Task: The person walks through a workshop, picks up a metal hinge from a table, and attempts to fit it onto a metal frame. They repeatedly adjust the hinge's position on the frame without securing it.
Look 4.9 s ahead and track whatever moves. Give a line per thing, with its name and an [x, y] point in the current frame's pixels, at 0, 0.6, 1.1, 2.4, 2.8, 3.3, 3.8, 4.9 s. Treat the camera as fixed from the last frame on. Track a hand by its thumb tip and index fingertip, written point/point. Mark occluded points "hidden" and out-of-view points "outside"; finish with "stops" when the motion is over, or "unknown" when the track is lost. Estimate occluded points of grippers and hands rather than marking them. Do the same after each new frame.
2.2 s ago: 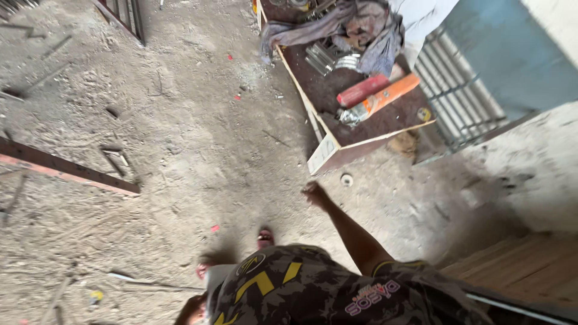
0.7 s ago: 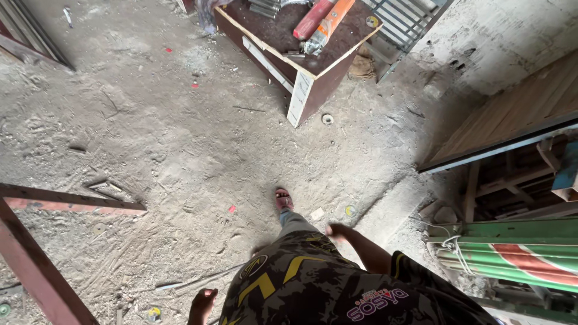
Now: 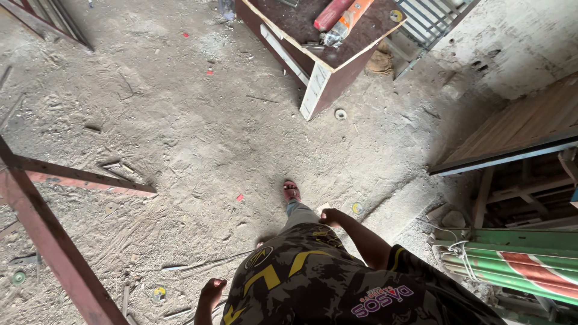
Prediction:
left hand: [229, 275]/[224, 279] [222, 263]/[233, 281] [232, 286]/[225, 288] [242, 228]/[239, 241] [204, 175]/[215, 180] [156, 146]/[158, 163] outside/[70, 4] outside
right hand: [315, 222]/[319, 218] [318, 218]/[321, 210] [311, 226]/[314, 216] [323, 161]/[331, 162] [261, 100]/[265, 103] [203, 59]/[206, 63] outside outside

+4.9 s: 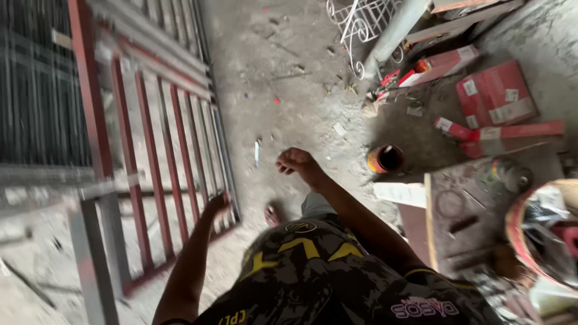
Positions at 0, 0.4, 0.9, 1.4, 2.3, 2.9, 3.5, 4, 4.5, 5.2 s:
left hand: [236, 204]/[232, 197] [243, 89]/[237, 75] [225, 56]/[218, 65] outside outside outside outside outside outside outside
right hand: [280, 160]/[278, 162] [308, 56]/[307, 63] outside outside outside outside outside outside outside outside

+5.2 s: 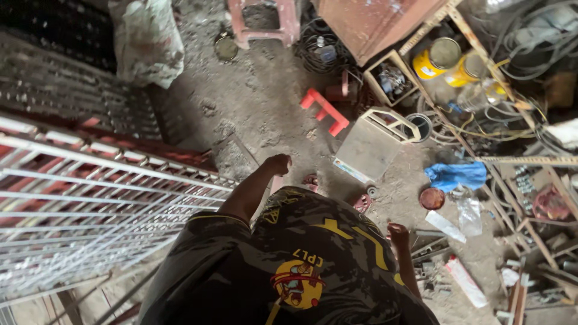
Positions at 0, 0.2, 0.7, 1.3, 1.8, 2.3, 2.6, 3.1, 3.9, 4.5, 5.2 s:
left hand: [287, 169]/[292, 164] [289, 176]/[290, 168] [385, 172]/[384, 174] outside outside outside outside outside outside outside outside
right hand: [384, 218]/[386, 216] [371, 209]/[371, 205] [382, 192]/[400, 178] outside outside outside outside outside outside outside outside

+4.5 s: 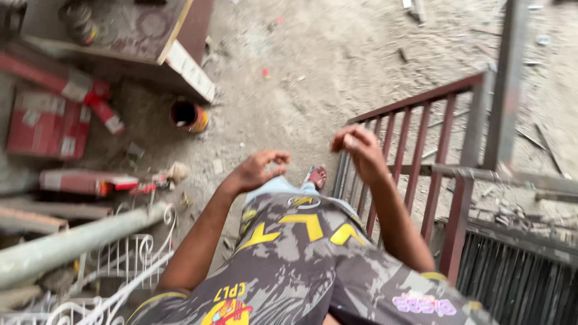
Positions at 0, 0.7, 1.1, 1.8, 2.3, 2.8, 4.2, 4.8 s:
left hand: [285, 171]/[288, 157] [249, 8]/[244, 8] outside outside outside outside outside outside
right hand: [344, 142]/[337, 139] outside outside outside outside outside outside outside

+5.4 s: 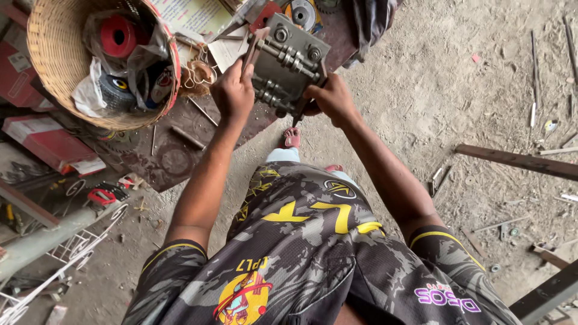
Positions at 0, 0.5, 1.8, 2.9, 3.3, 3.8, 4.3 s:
metal hinge assembly with bolts and rollers: [284, 69] [272, 63] [475, 84] outside outside stops
left hand: [249, 65]/[243, 62] [239, 91]/[233, 99] [442, 62]/[429, 59] outside outside outside outside
right hand: [308, 92]/[308, 85] [300, 103]/[312, 58] [457, 130]/[467, 117] outside outside outside outside

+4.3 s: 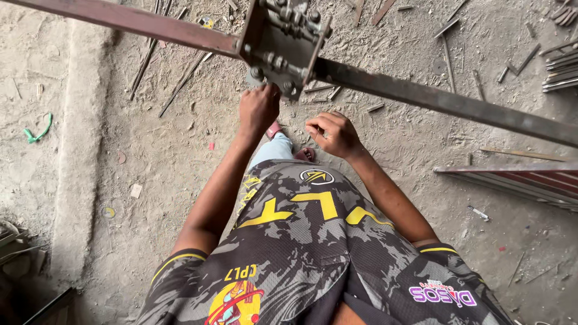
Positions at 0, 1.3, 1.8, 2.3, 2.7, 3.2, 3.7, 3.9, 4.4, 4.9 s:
left hand: [280, 95]/[274, 89] [241, 89]/[240, 64] [226, 57]/[228, 39] [235, 49]/[234, 42] [237, 53]/[240, 41] [236, 54]/[238, 40] [240, 51]/[242, 47] [237, 53]/[238, 43] [234, 48]/[236, 38] [265, 16]/outside
right hand: [309, 129]/[311, 125] [326, 79]/[322, 81] [341, 79]/[336, 81] [341, 83]/[336, 83] [338, 81]/[333, 83] [334, 80]/[328, 84] [329, 77]/[321, 82] [327, 75]/[319, 82] [323, 88]/[318, 92] [290, 110]/[287, 108]

